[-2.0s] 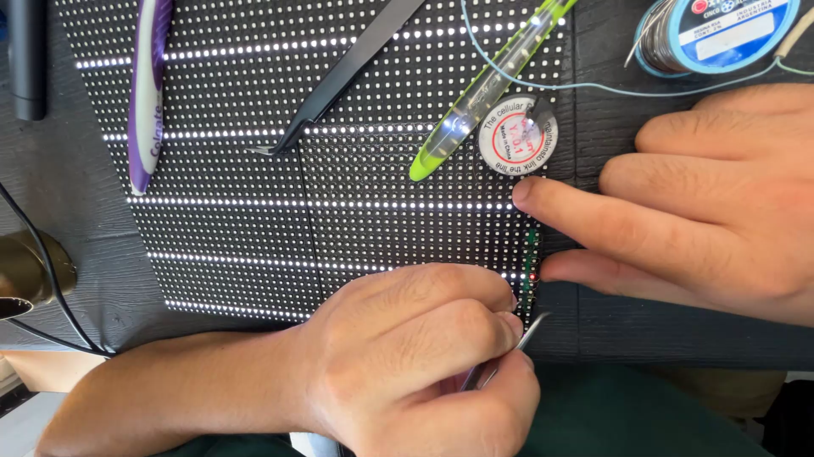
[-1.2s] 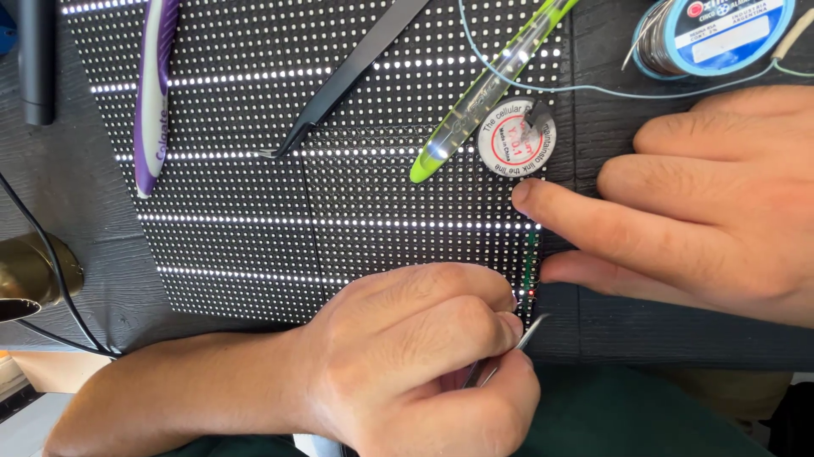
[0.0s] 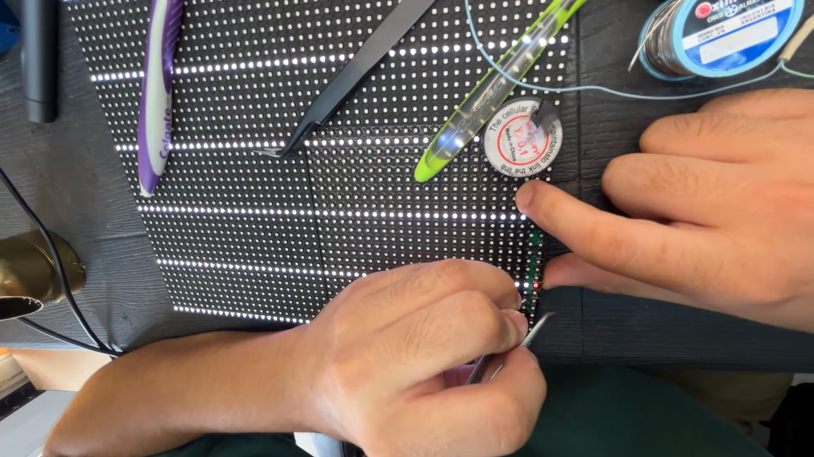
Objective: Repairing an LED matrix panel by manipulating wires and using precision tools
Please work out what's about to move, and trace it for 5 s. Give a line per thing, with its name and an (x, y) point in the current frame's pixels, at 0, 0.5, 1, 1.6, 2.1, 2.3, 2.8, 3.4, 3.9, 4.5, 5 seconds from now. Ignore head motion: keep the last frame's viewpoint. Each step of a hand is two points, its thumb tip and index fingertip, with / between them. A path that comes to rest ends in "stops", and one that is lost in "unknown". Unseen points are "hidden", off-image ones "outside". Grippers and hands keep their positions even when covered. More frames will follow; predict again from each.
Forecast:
pale curved tweezers with holes: (499, 361) (497, 363) (494, 364) (492, 363) (480, 369) (492, 341) (479, 378) (526, 351) (527, 346) stops
left hand: (518, 324)/(503, 377) (518, 324)/(503, 372) (514, 325)/(493, 376) (515, 319)/(486, 380) (495, 319)/(465, 385) (479, 371)/(479, 371) (454, 401)/(456, 403) (496, 349)/(500, 356) (497, 379)/(506, 350) (496, 376)/(494, 359) (497, 349)/(494, 357)
right hand: (547, 271)/(531, 186) (547, 265)/(531, 186) (542, 271)/(531, 186) (539, 267)/(527, 188) (536, 275)/(524, 189) (533, 275)/(521, 193) (523, 280)/(509, 188) (545, 264)/(534, 183) (548, 264)/(531, 183) (544, 264)/(528, 186) (538, 265)/(527, 186)

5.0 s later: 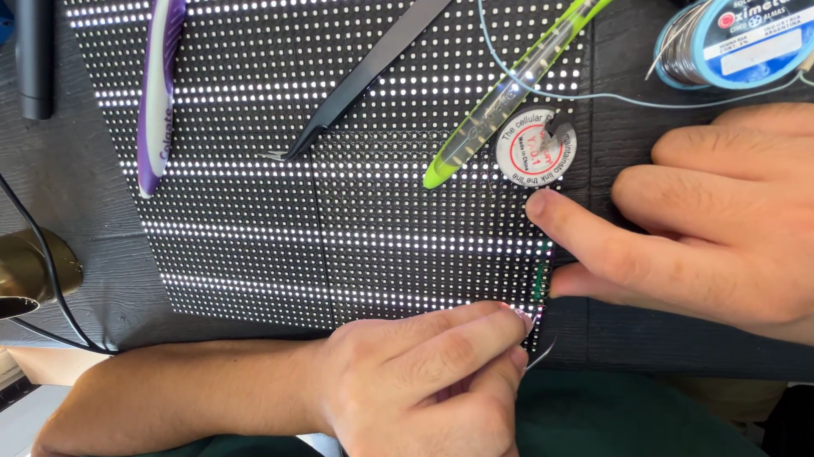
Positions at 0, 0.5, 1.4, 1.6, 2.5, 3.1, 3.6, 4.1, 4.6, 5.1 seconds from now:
left hand: (506, 374)/(501, 377) (508, 367)/(504, 375) (514, 358)/(498, 374) (514, 352)/(499, 376) (508, 358)/(493, 378) (517, 348)/(496, 380) (513, 345)/(493, 382) (517, 350)/(490, 381) (517, 359)/(496, 382) (512, 356)/(496, 385)

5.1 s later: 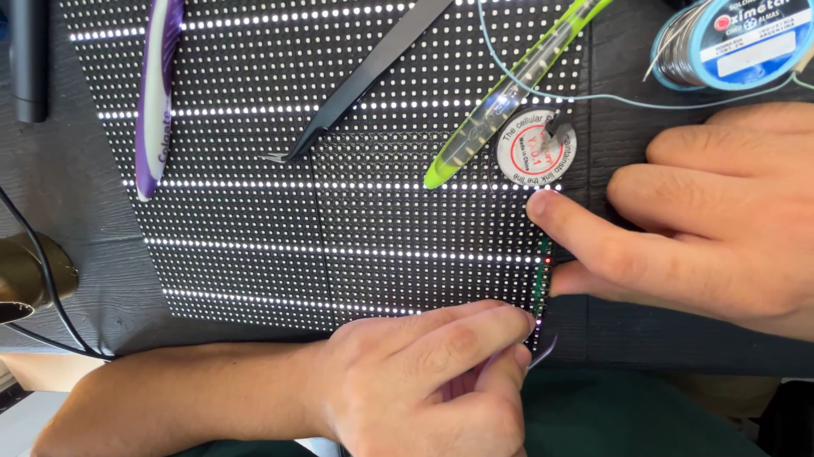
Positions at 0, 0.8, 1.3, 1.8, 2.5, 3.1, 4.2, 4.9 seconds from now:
left hand: (514, 352)/(498, 382) (511, 354)/(502, 372) (516, 342)/(501, 376) (514, 350)/(499, 375) (510, 388)/(499, 376) (511, 383)/(499, 371) (518, 400)/(505, 372) (520, 417)/(512, 371)

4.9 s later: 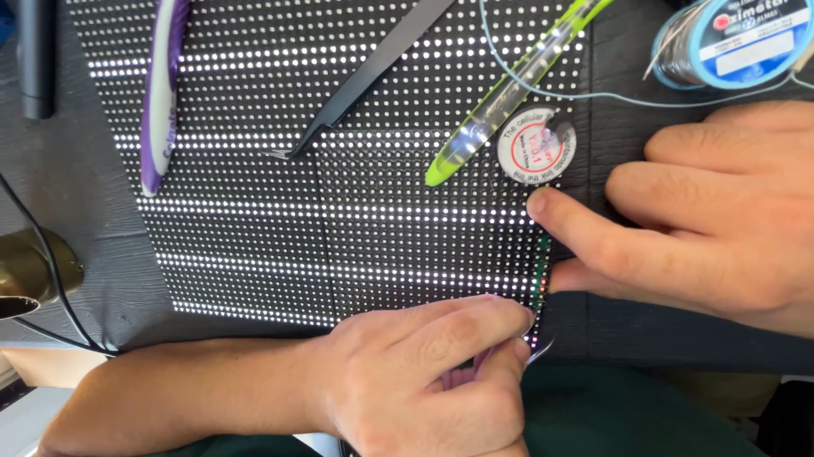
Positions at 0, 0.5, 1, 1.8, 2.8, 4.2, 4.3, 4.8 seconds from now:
left hand: (518, 406)/(511, 363) (515, 385)/(503, 369) (520, 386)/(507, 365) (513, 388)/(501, 371) (520, 384)/(501, 371) (526, 393)/(499, 373) (527, 411)/(492, 381) (520, 400)/(483, 386)

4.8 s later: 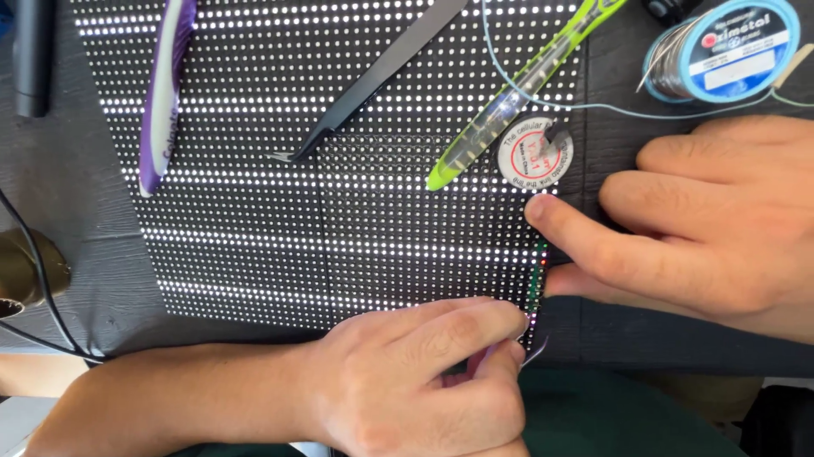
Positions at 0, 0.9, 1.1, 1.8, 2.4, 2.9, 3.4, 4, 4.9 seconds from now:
pale curved tweezers with holes: (529, 359) (519, 363) (517, 364) (511, 365) (512, 363) (508, 362) (507, 361) (507, 360) (498, 359)
left hand: (525, 392)/(486, 380) (513, 396)/(487, 381) (509, 384)/(477, 398) (510, 407)/(478, 384) (507, 392)/(478, 386) (502, 397)/(465, 398) (506, 395)/(469, 387) (502, 411)/(478, 384) (488, 382)/(452, 418)
right hand: (550, 279)/(542, 204) (548, 285)/(534, 205) (546, 281)/(532, 205) (540, 285)/(531, 204) (541, 286)/(532, 203) (537, 283)/(527, 205) (538, 283)/(529, 201) (535, 283)/(526, 201) (526, 284)/(523, 206)

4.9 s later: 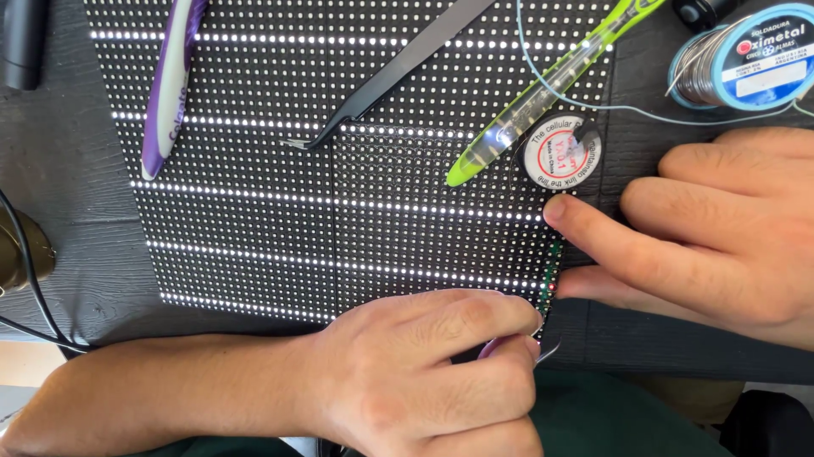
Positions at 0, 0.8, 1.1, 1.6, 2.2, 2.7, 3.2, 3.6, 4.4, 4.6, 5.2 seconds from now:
pale curved tweezers with holes: (541, 358) (543, 356) (542, 356) (541, 356) (355, 382) (449, 113) hidden hidden hidden hidden hidden
thin light blue jumper wire: (674, 119) (674, 119) (674, 119) (674, 119) (674, 119) (674, 119) (674, 119) (701, 116) outside hidden outside
left hand: (536, 380)/(487, 416) (534, 391)/(488, 411) (536, 394)/(487, 413) (536, 383)/(487, 418) (501, 373)/(402, 221) (455, 191)/(415, 137) unknown
right hand: (556, 284)/(558, 205) (558, 281)/(561, 202) (559, 282)/(561, 203) (561, 278)/(559, 200) (573, 342)/(608, 269) unknown

